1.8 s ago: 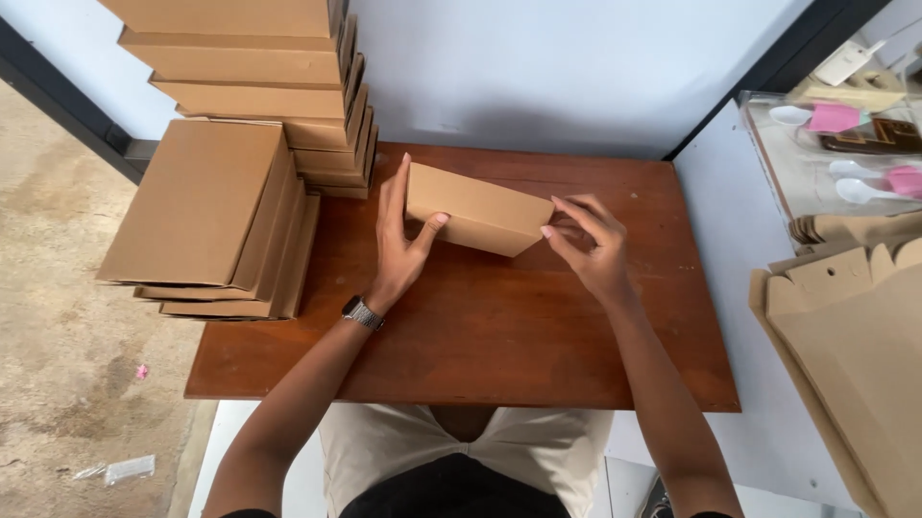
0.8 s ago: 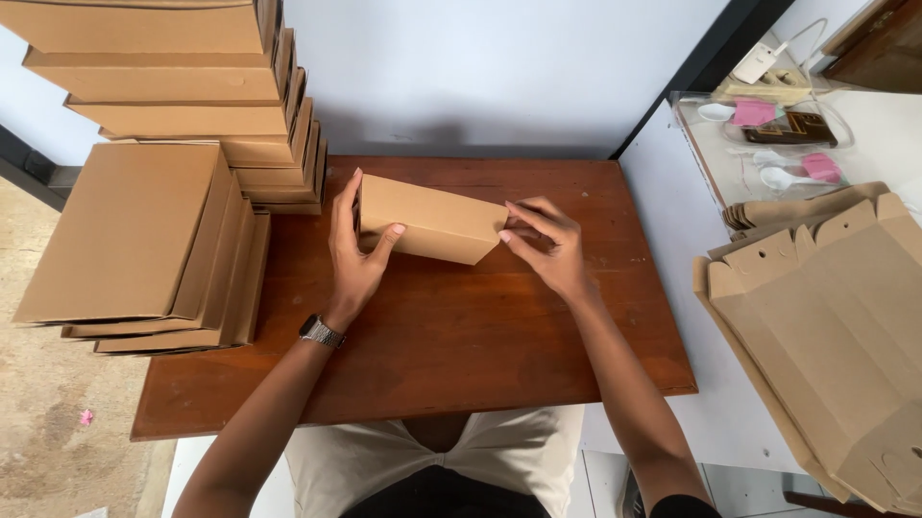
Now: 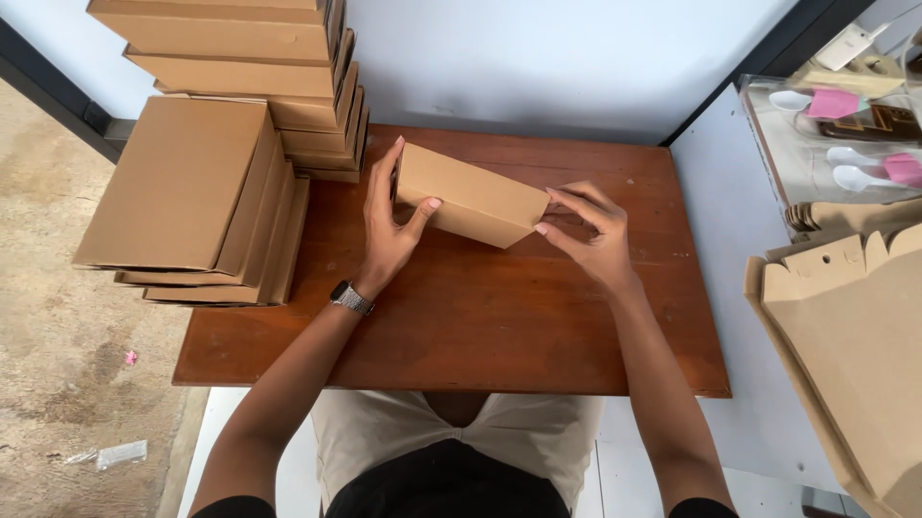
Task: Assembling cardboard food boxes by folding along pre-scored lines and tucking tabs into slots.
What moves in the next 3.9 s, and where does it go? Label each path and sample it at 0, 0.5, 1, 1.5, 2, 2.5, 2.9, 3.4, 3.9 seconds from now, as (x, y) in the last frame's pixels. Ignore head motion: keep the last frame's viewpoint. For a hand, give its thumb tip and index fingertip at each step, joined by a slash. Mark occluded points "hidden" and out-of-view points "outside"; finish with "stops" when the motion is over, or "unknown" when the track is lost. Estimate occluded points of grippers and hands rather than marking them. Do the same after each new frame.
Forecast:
folded brown cardboard food box: (471, 196) (500, 187) (518, 221) (524, 226) (504, 197) (486, 168) (491, 174) (472, 169) (494, 190)
left hand: (440, 198)/(399, 140) (469, 224)/(419, 185) (490, 249)/(457, 210) (497, 260)/(483, 235) (469, 234)/(448, 218) (472, 221)/(455, 184) (437, 199)/(441, 174) (442, 190)/(395, 137) (463, 209)/(431, 144)
right hand: (539, 223)/(545, 189) (567, 193)/(579, 171) (488, 229)/(502, 214) (478, 243)/(487, 236) (585, 186)/(590, 180) (562, 192)/(575, 177) (575, 182)/(573, 178) (545, 199)/(542, 194) (569, 181)/(572, 164)

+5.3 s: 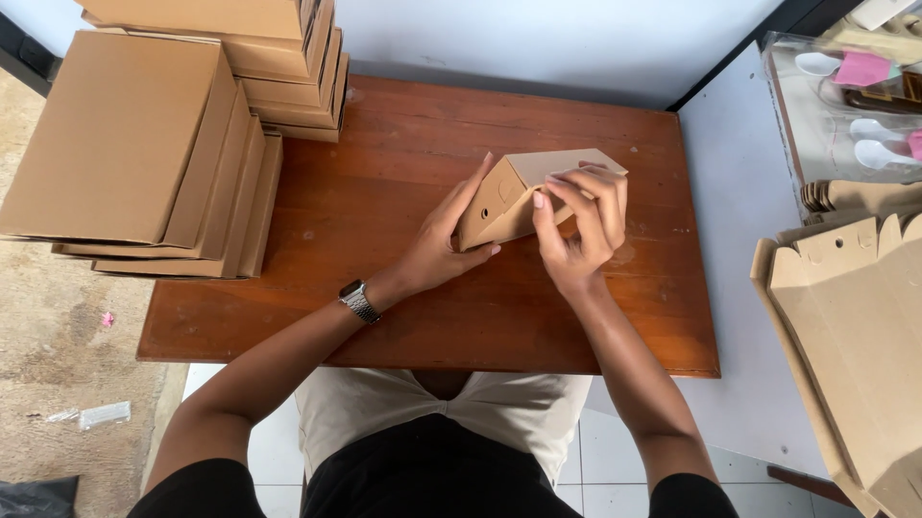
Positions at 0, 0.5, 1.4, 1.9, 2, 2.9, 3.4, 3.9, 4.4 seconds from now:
folded brown cardboard food box: (536, 191) (539, 192) (489, 165) (485, 182) (485, 181) (507, 175) (501, 171) (505, 163) (493, 168)
left hand: (500, 245)/(489, 158) (498, 257)/(476, 143) (483, 230)/(416, 107) (478, 205)/(420, 143) (476, 201)/(423, 145) (472, 199)/(438, 153) (479, 210)/(453, 178) (485, 220)/(459, 190) (447, 195)/(450, 164)
right hand: (532, 192)/(544, 181) (467, 225)/(495, 187) (508, 207)/(501, 200) (541, 201)/(543, 183) (546, 199)/(545, 187) (561, 186)/(580, 155) (517, 197)/(554, 166) (478, 211)/(551, 162) (539, 193)/(563, 161)

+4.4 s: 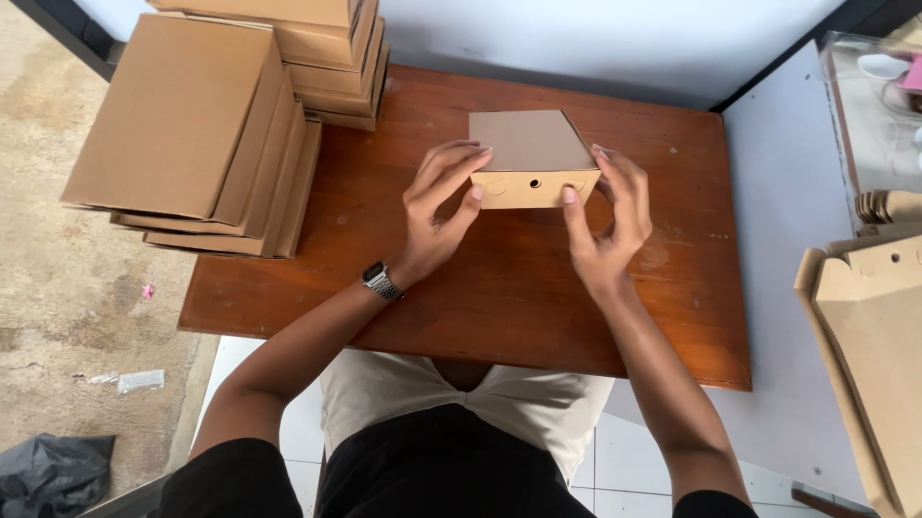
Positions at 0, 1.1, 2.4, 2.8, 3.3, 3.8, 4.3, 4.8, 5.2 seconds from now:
folded brown cardboard food box: (529, 158) (520, 188) (541, 133) (558, 153) (561, 179) (562, 193) (546, 185) (548, 174) (542, 167)
left hand: (481, 184)/(486, 153) (498, 208)/(485, 171) (488, 175)/(446, 112) (511, 203)/(480, 140) (517, 217)/(507, 174) (526, 229)/(517, 198) (517, 217)/(499, 171) (496, 194)/(458, 136) (481, 179)/(441, 117)
right hand: (574, 187)/(601, 155) (563, 205)/(574, 187) (598, 166)/(648, 116) (619, 162)/(642, 145) (504, 210)/(522, 193) (515, 214)/(534, 203) (565, 184)/(572, 184) (652, 165)/(645, 163) (652, 175)/(649, 155)

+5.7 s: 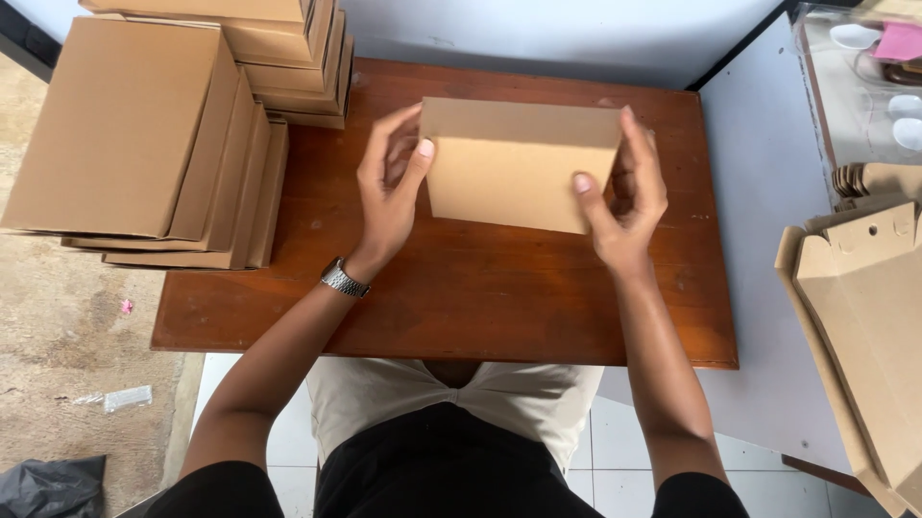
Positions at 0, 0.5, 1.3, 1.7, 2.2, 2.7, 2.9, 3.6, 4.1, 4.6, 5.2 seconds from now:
folded brown cardboard food box: (519, 164) (530, 159) (524, 194) (543, 200) (503, 169) (506, 163) (480, 142) (506, 149) (518, 157) (540, 141) (516, 131)
left hand: (429, 146)/(414, 106) (440, 164)/(431, 111) (482, 213)/(490, 181) (491, 224)/(501, 193) (425, 164)/(431, 131) (427, 177)/(421, 145) (399, 169)/(387, 139) (433, 146)/(406, 153) (426, 153)/(418, 159) (446, 198)/(442, 157) (437, 160)/(429, 126)
right hand: (583, 173)/(623, 115) (625, 147)/(630, 116) (536, 193)/(539, 194) (521, 212)/(523, 208) (581, 169)/(591, 160) (603, 154)/(601, 154) (576, 159)/(577, 158) (587, 152)/(598, 165) (601, 171)/(610, 164) (636, 149)/(638, 154) (630, 145)/(602, 115)

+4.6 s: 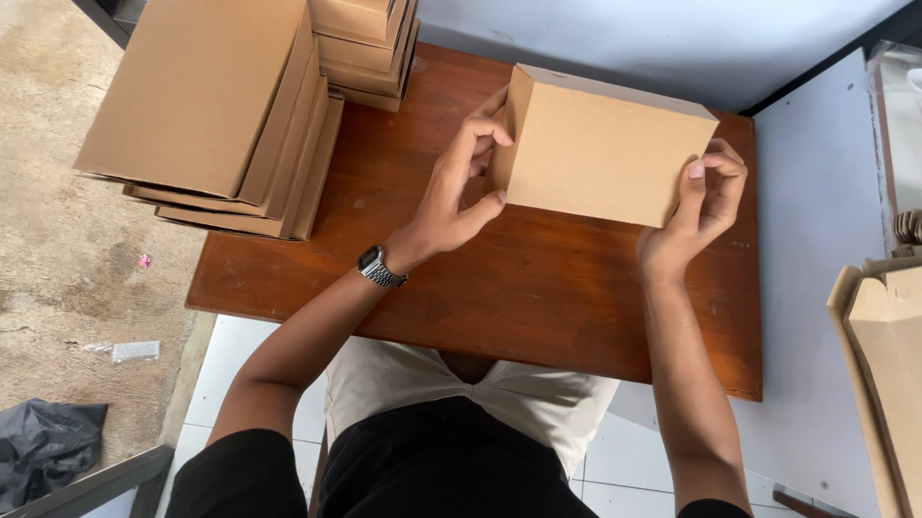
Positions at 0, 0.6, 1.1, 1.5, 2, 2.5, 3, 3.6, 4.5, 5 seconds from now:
folded brown cardboard food box: (602, 147) (581, 133) (587, 130) (582, 123) (568, 130) (589, 117) (543, 112) (527, 174) (507, 194) (481, 185)
left hand: (499, 193)/(504, 151) (498, 153)/(495, 117) (494, 145)/(501, 95) (521, 184)/(511, 103) (552, 215)/(548, 142) (549, 208)/(525, 108) (471, 112)/(473, 99) (524, 162)/(490, 114) (523, 282)/(483, 197) (488, 290)/(445, 202)
right hand: (696, 166)/(697, 172) (697, 161)/(667, 128) (644, 174)/(682, 125) (659, 156)/(653, 138) (647, 158)/(642, 122) (628, 171)/(667, 127) (654, 197)/(637, 164) (565, 187)/(578, 161) (599, 173)/(606, 147) (599, 176)/(585, 152)

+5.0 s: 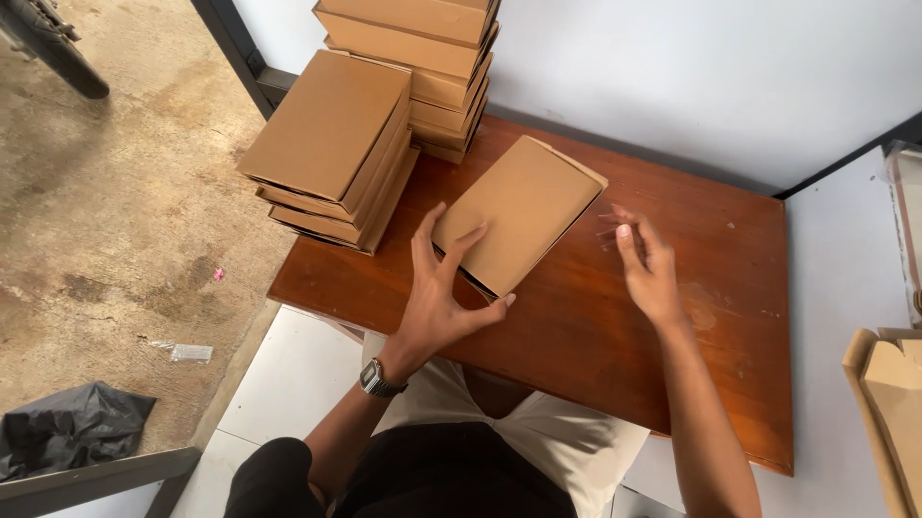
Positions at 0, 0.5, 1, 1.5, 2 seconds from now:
folded brown cardboard food box: (519, 216) (542, 242) (547, 211) (366, 135) (314, 106)
left hand: (516, 304)/(488, 226) (483, 239)/(464, 195) (511, 231)/(479, 193) (291, 138)/(296, 117) (255, 88)/(261, 80)
right hand: (623, 228)/(612, 207) (607, 238)/(595, 220) (616, 268)/(593, 238) (669, 224)/(624, 229) (615, 229)/(592, 240)

